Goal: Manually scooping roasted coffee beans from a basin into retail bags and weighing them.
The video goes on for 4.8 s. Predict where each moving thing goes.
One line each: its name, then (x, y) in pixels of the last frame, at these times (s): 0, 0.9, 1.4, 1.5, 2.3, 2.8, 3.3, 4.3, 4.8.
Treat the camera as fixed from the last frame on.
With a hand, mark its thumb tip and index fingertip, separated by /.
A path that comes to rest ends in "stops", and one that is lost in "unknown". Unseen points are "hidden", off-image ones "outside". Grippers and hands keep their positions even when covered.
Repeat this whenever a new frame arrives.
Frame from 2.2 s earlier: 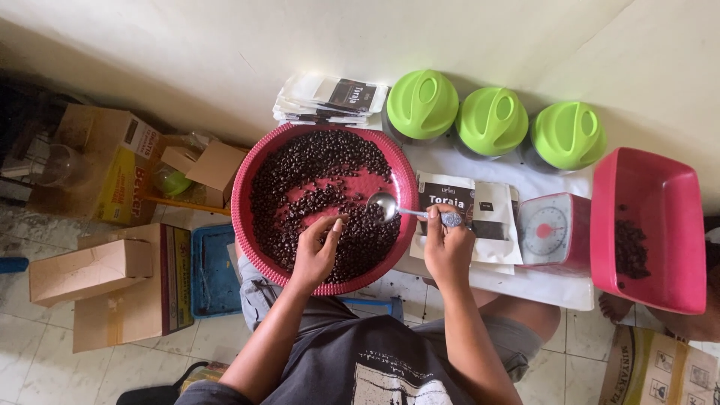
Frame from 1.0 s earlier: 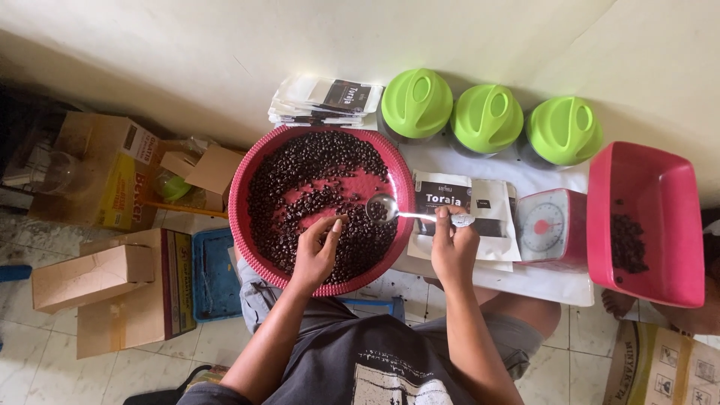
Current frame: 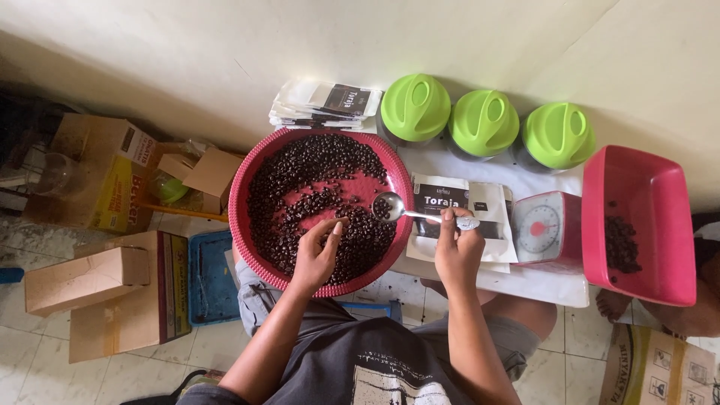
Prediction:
metal spoon: (422, 215) (433, 216) (441, 216) (445, 218) (637, 263) (683, 280) (635, 246) (407, 190) (340, 185)
left hand: (340, 226)/(350, 219) (342, 226)/(351, 220) (346, 226)/(356, 219) (349, 226)/(359, 221) (394, 227)/(400, 224) (394, 228)/(402, 224) (364, 225)/(372, 219) (257, 213)/(255, 197) (243, 217)/(253, 196)
right hand: (450, 215)/(443, 217) (459, 214)/(453, 216) (469, 214)/(461, 217) (471, 217)/(463, 220) (679, 288)/(667, 291) (700, 310)/(685, 304) (655, 290)/(644, 284) (418, 195)/(410, 193) (345, 193)/(343, 193)

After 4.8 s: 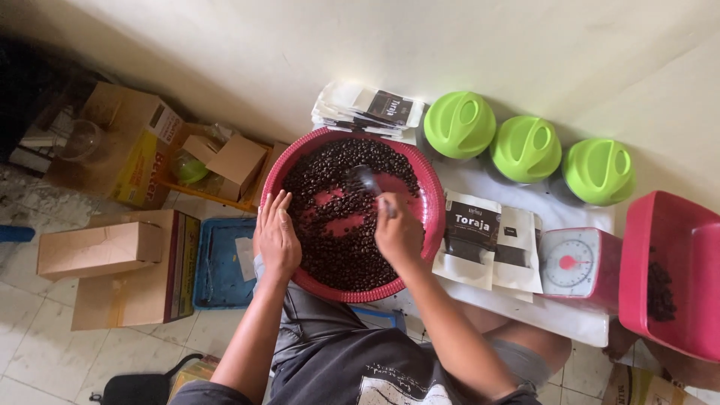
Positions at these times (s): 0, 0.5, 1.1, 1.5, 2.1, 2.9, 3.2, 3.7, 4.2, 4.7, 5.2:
metal spoon: (378, 194) (337, 238) (400, 234) (413, 227) (424, 225) (425, 223) stops
left hand: (281, 213)/(291, 193) (272, 220)/(293, 194) (302, 214)/(311, 207) (309, 214)/(312, 210) stops
right hand: (383, 202)/(379, 202) (352, 231)/(345, 234) (423, 229)/(413, 233) (438, 226)/(426, 230) (445, 226)/(435, 227) (446, 223)/(436, 224) stops

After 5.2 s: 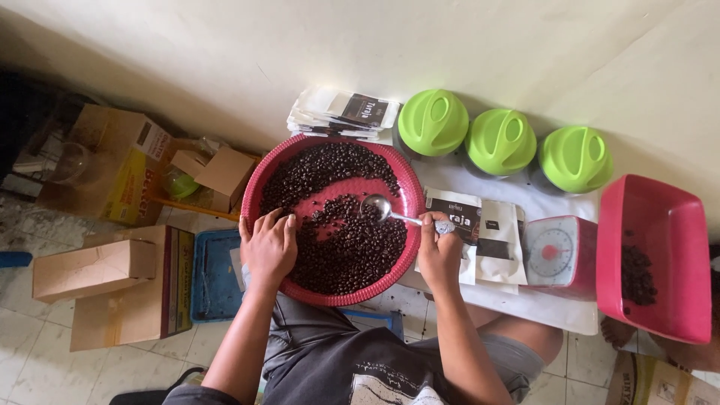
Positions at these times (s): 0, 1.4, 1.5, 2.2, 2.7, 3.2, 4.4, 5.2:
metal spoon: (405, 218) (418, 216) (419, 218) (423, 218) (426, 219) (428, 220) stops
right hand: (428, 221)/(419, 223) (443, 217)/(433, 220) (445, 218)/(434, 220) (448, 219)/(438, 220) (450, 219)/(441, 221) (453, 220)/(443, 222) stops

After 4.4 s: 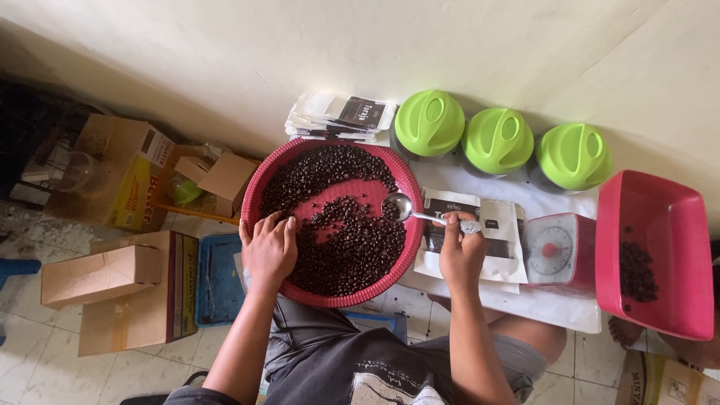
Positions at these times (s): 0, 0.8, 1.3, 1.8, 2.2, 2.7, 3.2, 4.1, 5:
metal spoon: (429, 217) (430, 218) (430, 220) (422, 224) (435, 229) (484, 239) (644, 289) (696, 294) (420, 224)
left hand: (293, 221)/(293, 221) (293, 221)/(293, 222) (292, 221)/(293, 222) (293, 221)/(293, 222) (293, 221)/(294, 224) (311, 222)/(310, 220) (375, 232)/(375, 224) (358, 231)/(360, 226) (300, 234)/(298, 231)
right hand: (453, 217)/(444, 219) (455, 217)/(445, 219) (457, 220)/(447, 221) (448, 225)/(440, 226) (460, 229)/(451, 229) (518, 245)/(507, 246) (677, 316)/(667, 315) outside/(708, 326) (423, 231)/(421, 230)

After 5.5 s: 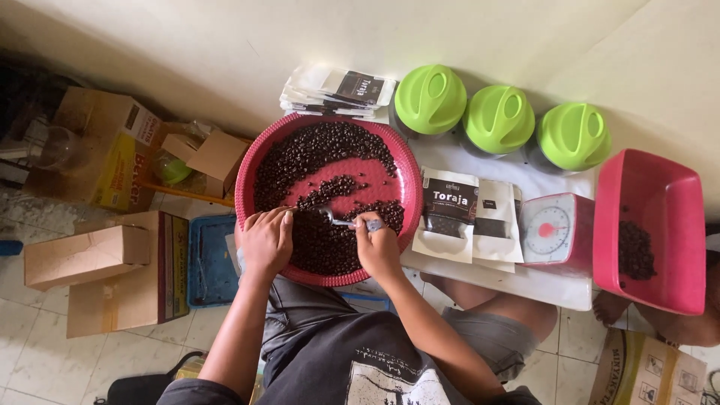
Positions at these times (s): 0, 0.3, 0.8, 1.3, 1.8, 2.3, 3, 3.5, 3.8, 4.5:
metal spoon: (345, 223) (369, 217) (390, 210) (392, 213) (408, 209) (419, 207) (426, 203) (428, 204) (428, 206) (419, 210)
right hand: (361, 223)/(357, 224) (388, 212)/(382, 213) (414, 207)/(404, 210) (412, 207)/(405, 210) (430, 205)/(421, 209) (442, 203)/(435, 206) (451, 199)/(443, 202) (455, 200)/(445, 203) (456, 202)/(448, 204) (447, 202)/(440, 204)

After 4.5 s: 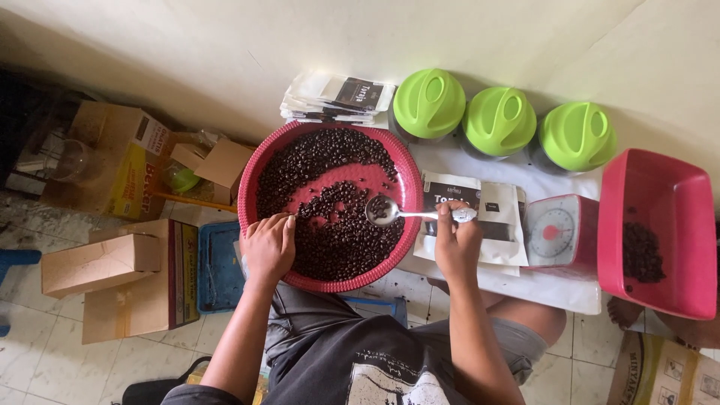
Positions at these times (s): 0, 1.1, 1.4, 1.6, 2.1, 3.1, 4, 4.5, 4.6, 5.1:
metal spoon: (417, 214) (422, 207) (429, 205) (430, 204) (427, 202) (426, 203) (434, 207) (439, 211) (438, 212) (443, 215)
right hand: (446, 205)/(439, 207) (449, 203)/(442, 205) (456, 203)/(449, 205) (454, 203)/(447, 205) (450, 203)/(443, 204) (452, 206)/(445, 206) (460, 210)/(453, 210) (461, 213)/(456, 214) (462, 214)/(457, 214) (466, 215)/(461, 217)

